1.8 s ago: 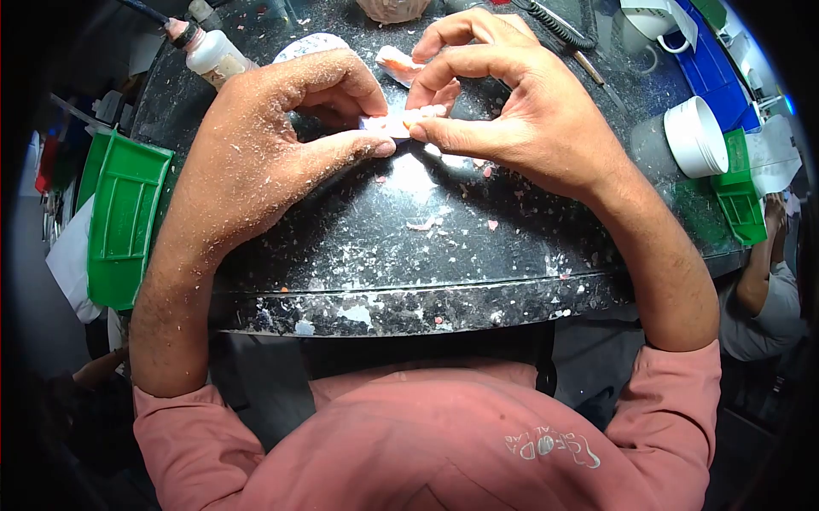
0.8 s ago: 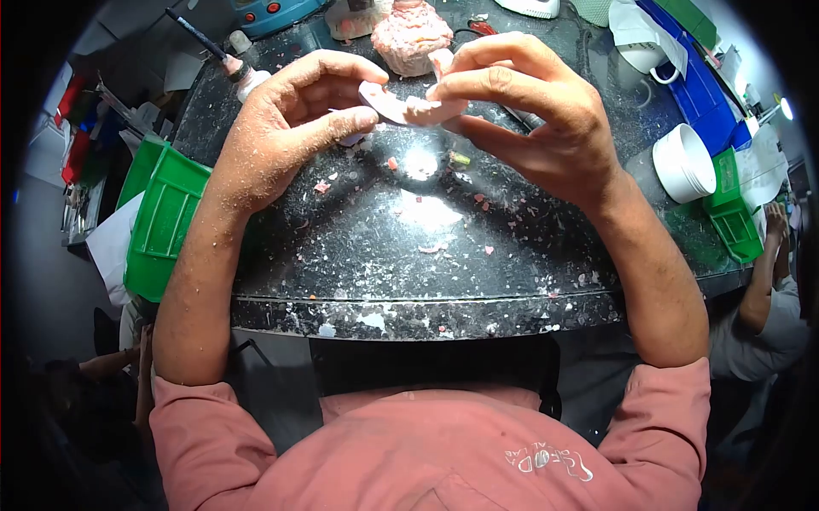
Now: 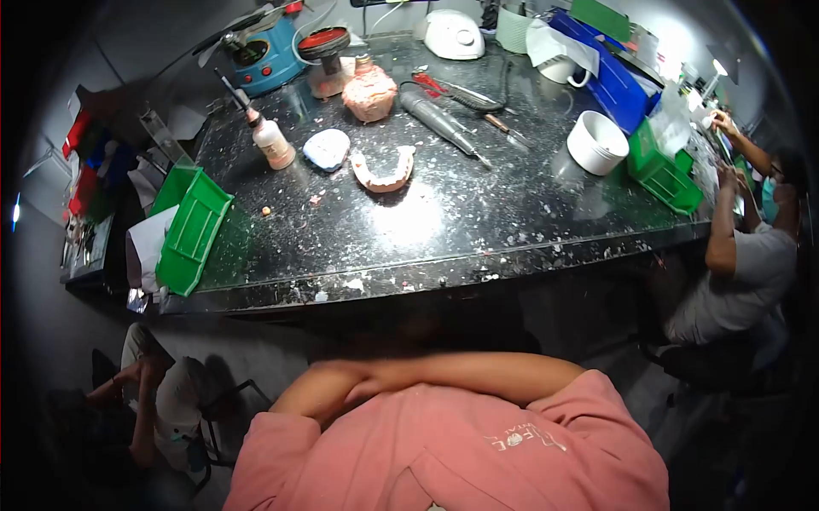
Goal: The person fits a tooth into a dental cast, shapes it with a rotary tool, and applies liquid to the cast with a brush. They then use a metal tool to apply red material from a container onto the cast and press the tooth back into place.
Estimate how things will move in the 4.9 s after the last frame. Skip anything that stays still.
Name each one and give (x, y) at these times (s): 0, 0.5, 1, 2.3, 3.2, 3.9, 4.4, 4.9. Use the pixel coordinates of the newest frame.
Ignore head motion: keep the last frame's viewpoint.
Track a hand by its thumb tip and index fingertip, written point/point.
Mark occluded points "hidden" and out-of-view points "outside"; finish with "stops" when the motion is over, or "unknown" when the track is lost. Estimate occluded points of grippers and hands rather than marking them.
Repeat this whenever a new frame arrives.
horseshoe-shaped dental cast: (384, 181) (384, 181) (384, 181) (384, 181) (397, 171) (386, 161) stops
black-handled brush: (243, 100) (243, 100) (243, 100) (331, 61) (448, 77) (434, 102) (435, 91) (443, 89)
left hand: (440, 346)/(446, 337) (312, 350)/(314, 338) (324, 339)/(333, 306) (280, 150)/(255, 125) (400, 187)/(382, 131) (394, 178)/(374, 114) stops
right hand: (354, 392)/(339, 376) (467, 342)/(474, 316) (249, 135)/(276, 116) (325, 70)/(314, 64) (446, 77)/(437, 76) (426, 104)/(424, 102) (430, 95)/(426, 92) (437, 91)/(434, 95)

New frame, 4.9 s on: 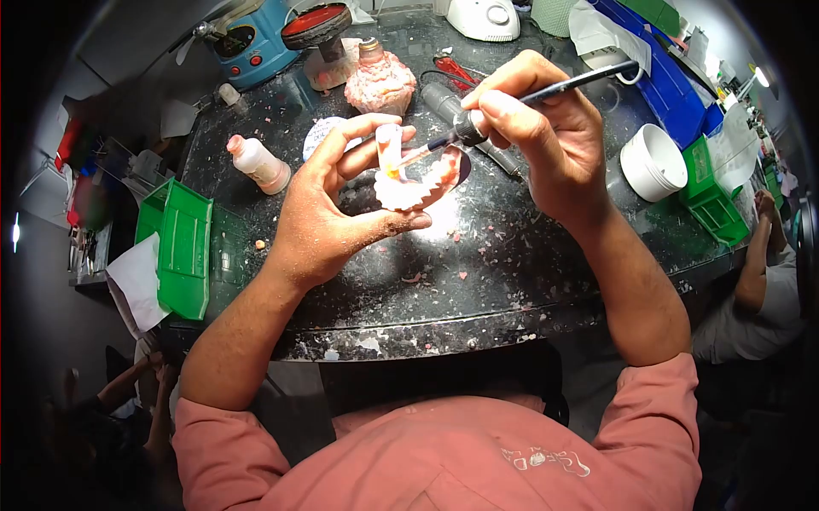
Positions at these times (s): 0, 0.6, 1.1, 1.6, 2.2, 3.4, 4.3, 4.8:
horseshoe-shaped dental cast: (409, 193) (406, 186) (407, 184) (402, 191) (387, 177) (395, 184) (347, 176) (338, 204)
black-handled brush: (499, 114) (495, 127) (506, 112) (499, 110) (487, 120) (478, 119) (233, 81) (193, 123)
left hand: (424, 225)/(393, 123) (421, 220)/(395, 130) (418, 220)/(398, 132) (421, 222)/(388, 119) (404, 206)/(377, 108) (417, 217)/(383, 130) (379, 200)/(369, 100) (384, 218)/(393, 132)
right hand: (486, 111)/(479, 113) (476, 123)/(474, 116) (496, 103)/(490, 102) (501, 101)/(481, 102) (484, 117)/(475, 111) (466, 118)/(463, 111) (217, 51)/(235, 44) (210, 145)/(254, 103)

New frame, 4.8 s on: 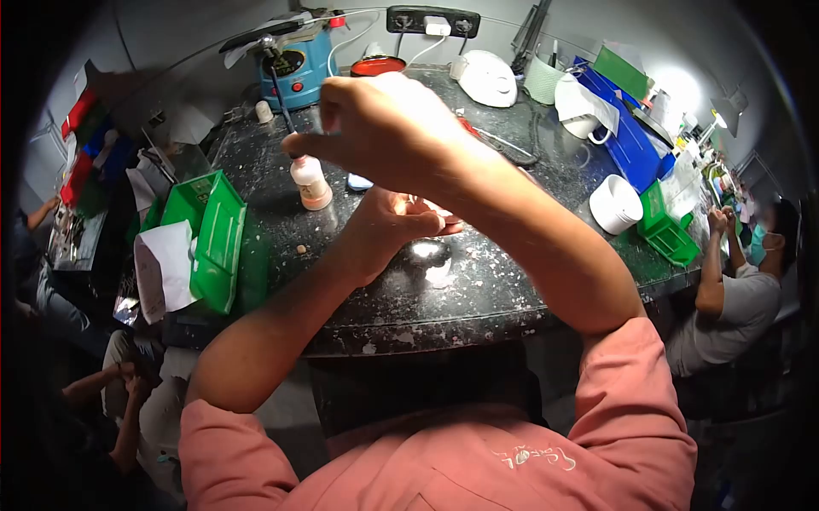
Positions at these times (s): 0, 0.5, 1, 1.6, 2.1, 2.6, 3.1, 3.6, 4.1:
horseshoe-shaped dental cast: (422, 208) (438, 202) (369, 159) (353, 158) (348, 151) (373, 165) (360, 137) (352, 118) (355, 116)
black-handled brush: (287, 120) (296, 106) stops
wood-handled metal wax knife: hidden (530, 180) (557, 150) (558, 110) (561, 117) (513, 138) (449, 142) (471, 147) (467, 166)
left hand: (453, 222)/(445, 169) (455, 228)/(443, 158) (414, 169)/(357, 127) (408, 163)/(339, 136) (382, 151)/(337, 134) (402, 169)/(341, 110) (383, 146)/(338, 100) (376, 134)/(326, 79) (380, 134)/(334, 79)
right hand: (312, 143)/(347, 122) (515, 144)/(535, 153) (558, 148)/(556, 157) (542, 94)/(531, 90) (537, 102)/(525, 88) (480, 116)/(474, 108) (407, 164)/(445, 121) (430, 157)/(460, 119) (432, 185)/(445, 126)

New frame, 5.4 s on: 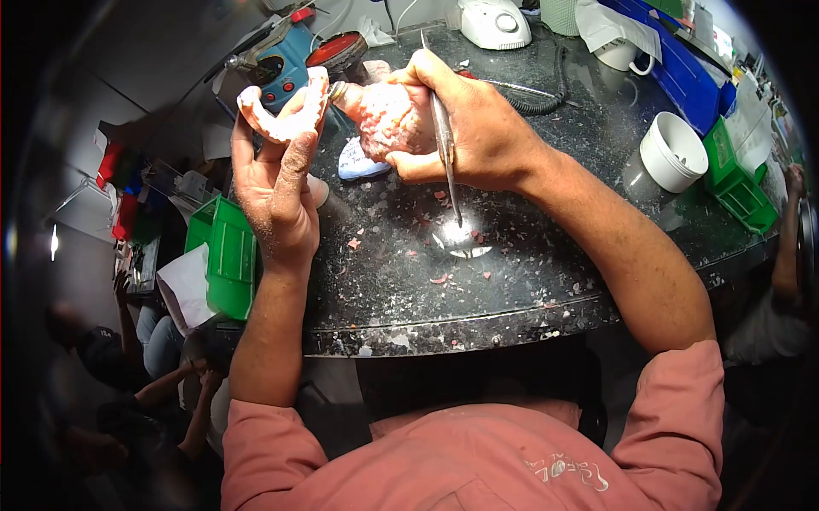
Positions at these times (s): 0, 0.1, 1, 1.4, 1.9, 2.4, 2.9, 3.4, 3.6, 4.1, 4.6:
horseshoe-shaped dental cast: (284, 125) (282, 125) (301, 116) (303, 117) (301, 117) (291, 134) (274, 139) (292, 132) (311, 133) (345, 146) (395, 181)
wood-handled metal wax knife: (443, 128) (445, 130) (439, 133) (440, 133) (442, 131) (475, 84) (462, 110) (448, 100) (443, 105) (494, 18) (395, 3)
pink wax-covered spirit lamp: (388, 119) (387, 122) (383, 129) (383, 130) (384, 132) (410, 83) (412, 102) (399, 102) (390, 105) (375, 109) (375, 109)
left hand: (306, 136)/(265, 96) (309, 137)/(265, 100) (316, 144)/(296, 121) (318, 146)/(298, 121) (316, 146)/(294, 122) (324, 141)/(289, 128) (292, 137)/(281, 135) (301, 138)/(265, 109) (305, 142)/(278, 106) (357, 165)/(326, 108) (400, 199)/(375, 136)
right hand: (397, 165)/(401, 87) (398, 166)/(404, 92) (385, 173)/(412, 102) (386, 175)/(409, 103) (384, 175)/(409, 102) (407, 102)/(447, 74) (409, 122)/(440, 89) (404, 123)/(432, 89) (398, 127)/(425, 92) (473, 6)/(451, 7) (379, 6)/(380, 4)

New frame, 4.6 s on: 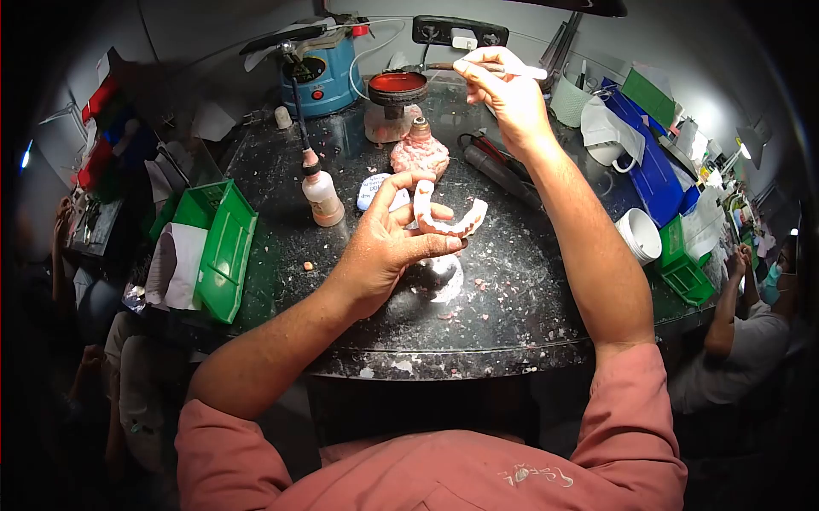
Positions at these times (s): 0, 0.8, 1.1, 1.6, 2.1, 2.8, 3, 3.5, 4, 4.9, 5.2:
horseshoe-shaped dental cast: (443, 225) (437, 221) (436, 216) (427, 212) (425, 209) (423, 206) (420, 203) (415, 196) (416, 198) (409, 171) (371, 177)
wood-handled metal wax knife: (476, 69) (478, 74) (487, 115) (489, 120) (487, 120) (484, 123) (484, 129) (467, 153) (471, 156) (480, 64) (472, 83)
left hand: (451, 242)/(430, 179) (450, 239)/(423, 172) (448, 234)/(417, 173) (442, 230)/(410, 170) (440, 226)/(409, 168) (438, 221)/(405, 167) (439, 217)/(403, 165) (426, 208)/(397, 161) (432, 214)/(399, 151) (382, 170)/(409, 166) (337, 162)/(401, 173)
right hand: (465, 67)/(461, 63) (488, 70)/(473, 71) (513, 114)/(493, 109) (512, 122)/(495, 113) (510, 121)/(492, 114) (503, 126)/(483, 117) (508, 128)/(485, 122) (494, 147)/(474, 145) (492, 146)/(474, 144) (485, 55)/(479, 59) (483, 75)/(474, 80)

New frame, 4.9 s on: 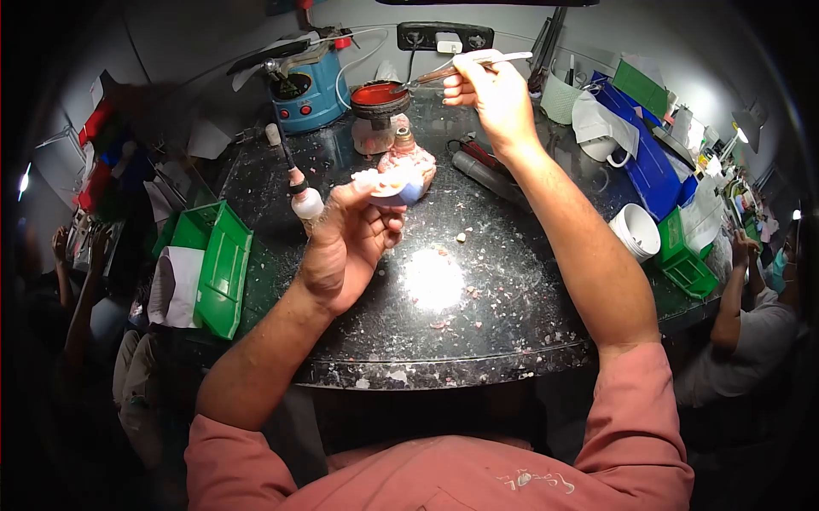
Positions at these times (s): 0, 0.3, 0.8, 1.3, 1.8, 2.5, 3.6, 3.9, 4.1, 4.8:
horseshoe-shaped dental cast: (389, 185) (354, 193) (361, 198) (365, 206) (364, 207) (369, 204) (360, 193) (357, 194) (356, 200) (374, 197)
wood-handled metal wax knife: (458, 69) (452, 89) (475, 149) (458, 166) (462, 163) (460, 176) (447, 80) (464, 117) (462, 136) (452, 168)
left hand: (361, 187)/(390, 180) (320, 181)/(384, 186) (330, 179)/(363, 200) (344, 184)/(366, 207) (346, 184)/(366, 205) (341, 180)/(372, 203) (328, 166)/(357, 190) (328, 176)/(377, 187) (323, 170)/(375, 187) (342, 158)/(378, 186)
right hand: (462, 59)/(457, 63) (462, 80)/(454, 85) (500, 138)/(481, 145) (486, 148)/(463, 152) (491, 148)/(474, 149) (483, 153)/(466, 165) (457, 70)/(448, 77) (487, 109)/(472, 114) (491, 128)/(474, 132) (481, 153)/(466, 158)

